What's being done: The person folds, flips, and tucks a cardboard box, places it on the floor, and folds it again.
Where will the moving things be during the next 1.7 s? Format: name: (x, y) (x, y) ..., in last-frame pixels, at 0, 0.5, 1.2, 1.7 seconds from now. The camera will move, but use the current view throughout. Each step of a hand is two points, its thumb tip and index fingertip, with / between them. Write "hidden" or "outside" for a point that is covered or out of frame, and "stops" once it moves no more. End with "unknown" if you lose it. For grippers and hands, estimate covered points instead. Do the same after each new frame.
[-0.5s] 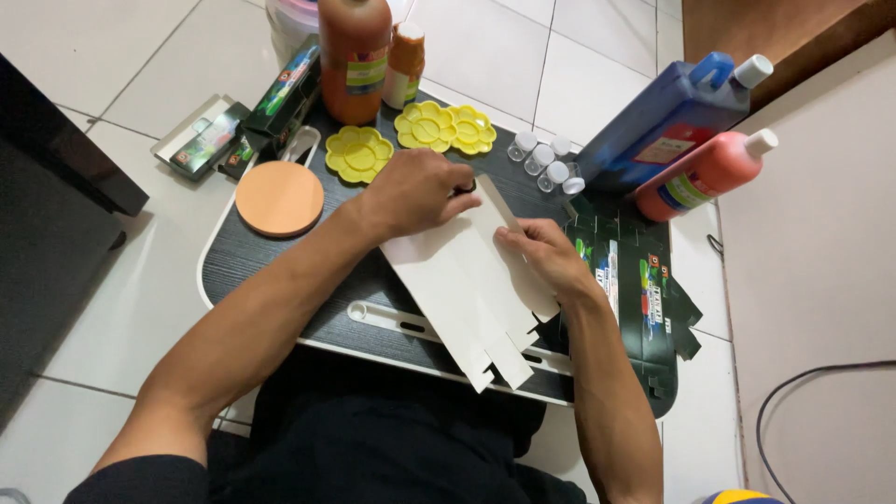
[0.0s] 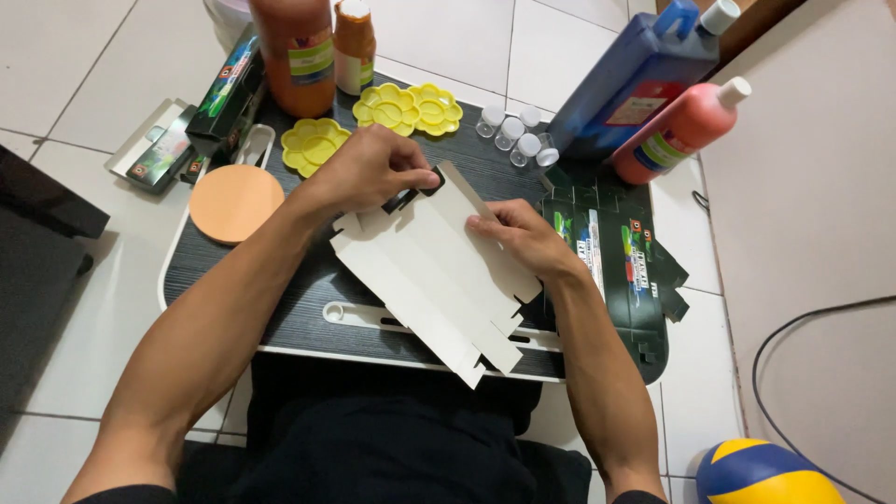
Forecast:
flattened white cardboard box: (437, 273) (436, 276) (459, 205) (438, 249)
left hand: (435, 185)/(431, 182) (435, 184)/(439, 179) (414, 106)/(372, 68) (436, 162)/(439, 142)
right hand: (466, 224)/(466, 243) (466, 227)/(466, 245) (504, 186)/(492, 180) (494, 183)/(489, 176)

